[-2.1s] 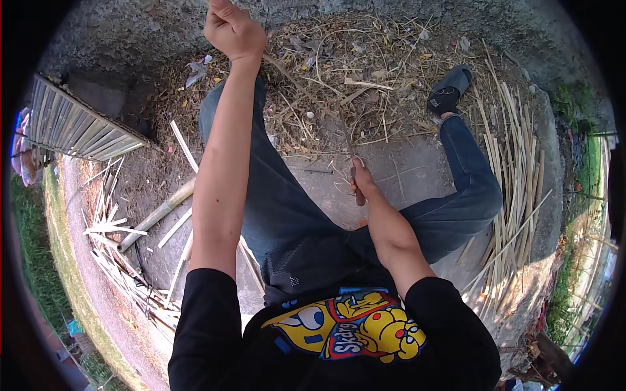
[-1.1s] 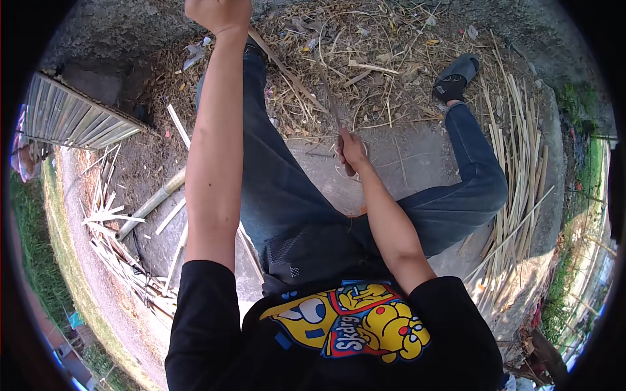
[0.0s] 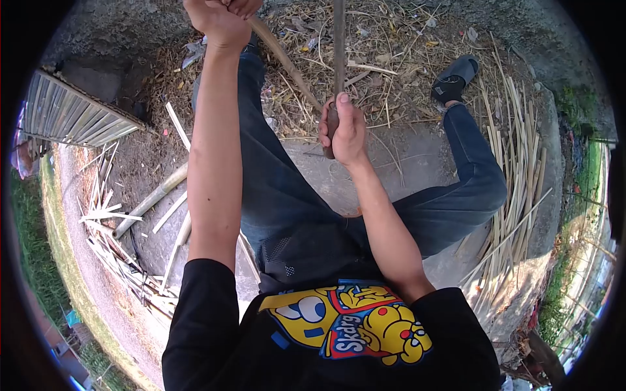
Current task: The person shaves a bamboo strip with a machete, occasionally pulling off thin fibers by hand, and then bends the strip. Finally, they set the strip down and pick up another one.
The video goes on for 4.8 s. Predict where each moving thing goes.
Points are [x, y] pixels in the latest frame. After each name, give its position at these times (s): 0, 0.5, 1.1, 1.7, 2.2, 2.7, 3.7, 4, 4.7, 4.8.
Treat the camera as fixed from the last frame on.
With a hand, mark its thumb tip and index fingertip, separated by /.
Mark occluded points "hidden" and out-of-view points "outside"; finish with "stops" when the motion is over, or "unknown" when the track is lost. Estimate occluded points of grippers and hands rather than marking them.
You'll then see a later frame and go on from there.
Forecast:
machete with brown handle: [339, 64] [342, 62] [331, 56] [316, 108] [328, 69] [331, 76] [328, 80] [337, 126] [334, 147] [333, 140]
long flat bamboo strip: [274, 46] [276, 48] [290, 46] [296, 41] [294, 44] [282, 52] [309, 69] [295, 63] [274, 52] [271, 54]
left hand: outside/[220, 4] outside/[228, 6] outside/[241, 1] outside outside/[252, 2] outside/[245, 1] outside outside/[249, 5] outside outside
right hand: [344, 94]/[325, 120] [338, 93]/[322, 123] [338, 80]/[318, 112] [319, 108]/[320, 134] [328, 101]/[317, 128] [343, 98]/[332, 130] [328, 110]/[324, 130] [342, 129]/[339, 151] [335, 151]/[337, 173] [340, 140]/[336, 162]

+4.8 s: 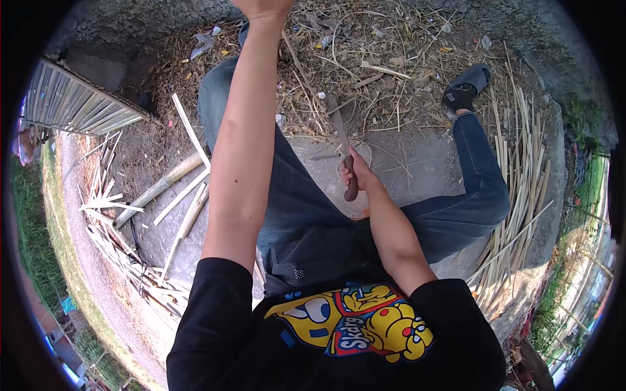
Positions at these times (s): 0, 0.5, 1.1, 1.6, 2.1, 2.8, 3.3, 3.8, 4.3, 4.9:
machete with brown handle: [343, 142] [411, 105] [425, 86] [353, 57] [302, 72] [252, 79] [263, 72] [447, 105] [459, 64] [193, 145]
long flat bamboo strip: [292, 54] [283, 45] [239, 71] [251, 116] [242, 148] [211, 143] [218, 145] [137, 105] [167, 82] [200, 176]
left hand: outside outside [71, 154]/[102, 135] [107, 199]/[132, 183] [114, 226]/[132, 192] [122, 282]/[148, 228] [98, 297]/[126, 246] [69, 306]/[69, 284] [65, 236]/[68, 219] [96, 269]/[118, 222]
right hand: [350, 142]/[345, 163] [415, 111]/[392, 121] [406, 109]/[391, 120] [307, 106]/[323, 113] [315, 107]/[317, 135] [279, 133]/[303, 146] [312, 120]/[327, 132] [449, 102]/[435, 117] [456, 82]/[429, 97] [248, 201]/[276, 204]

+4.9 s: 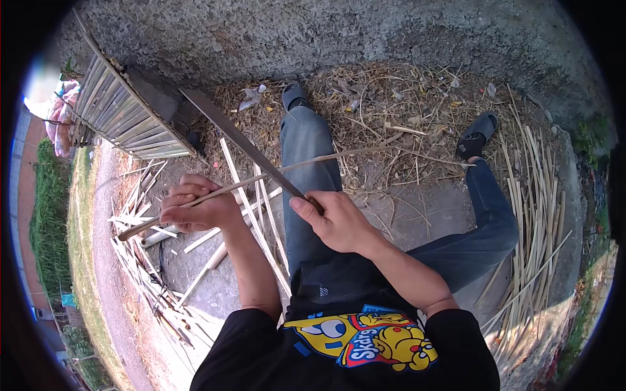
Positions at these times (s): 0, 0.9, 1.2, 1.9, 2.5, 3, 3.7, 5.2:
machete with brown handle: [259, 159] [282, 143] [228, 161] [422, 154] [422, 127] [414, 94] outside [390, 89]
long flat bamboo strip: [264, 176] [261, 171] [261, 170] [199, 144] [231, 137] [313, 110] [324, 21] [334, 133]
left hand: [162, 217]/[191, 195] [119, 248]/[151, 231] [111, 253]/[143, 232] [77, 285]/[88, 268] [106, 214]/[118, 199] [183, 171]/[198, 151] outside [287, 199]/[280, 183]
right hand: [293, 200]/[311, 214] [321, 180]/[339, 183] [294, 197]/[314, 193] [421, 149]/[419, 171] [429, 130]/[411, 150] [350, 112]/[363, 116] [344, 4]/outside [349, 116]/[362, 114]

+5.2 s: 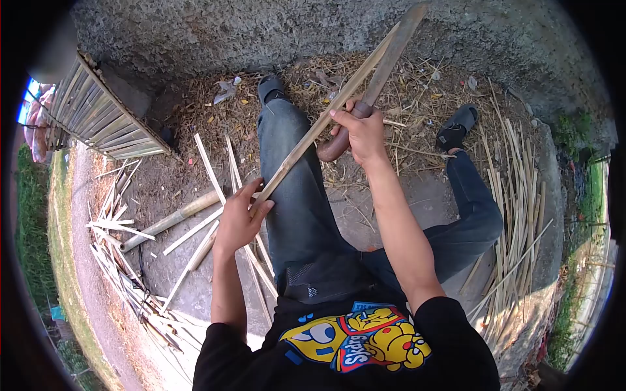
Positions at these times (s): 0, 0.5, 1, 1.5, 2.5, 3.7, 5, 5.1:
machete with brown handle: [378, 81] [257, 144] [329, 75] [455, 93] [283, 94] [410, 135] [510, 240] [500, 244]
long flat bamboo strip: [318, 127] [297, 141] [289, 153] [238, 162] [282, 156] [259, 135] [495, 239] [489, 245]
left hand: [269, 198]/[261, 181] [262, 188]/[263, 178] [252, 198]/[251, 189] [199, 230]/[203, 231] [253, 199]/[251, 222] [219, 200]/[223, 215] [279, 236]/[267, 225] [276, 233]/[264, 223]
right hand: [334, 108]/[348, 107] [294, 172]/[320, 163] [339, 109]/[357, 117] [450, 90]/[449, 113] [318, 132]/[337, 128] [410, 133]/[406, 152] [496, 240]/[496, 246] [482, 252]/[483, 256]

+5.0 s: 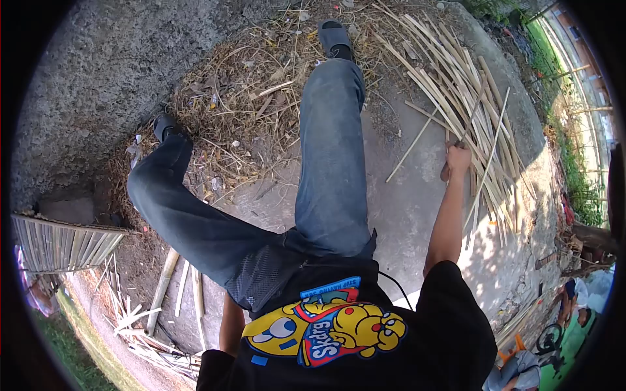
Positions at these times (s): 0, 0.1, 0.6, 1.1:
machete with brown handle: [465, 132] [460, 139] [450, 167] [434, 180]
long flat bamboo strip: [447, 139] [448, 147] [440, 164] [422, 141]
left hand: [239, 249]/[226, 245] [235, 248]/[223, 244] [222, 247]/[210, 244] [170, 242]/[166, 238]
right hand: [449, 140]/[452, 146] [444, 157]/[447, 160] [437, 188]/[441, 186] [414, 199]/[416, 197]

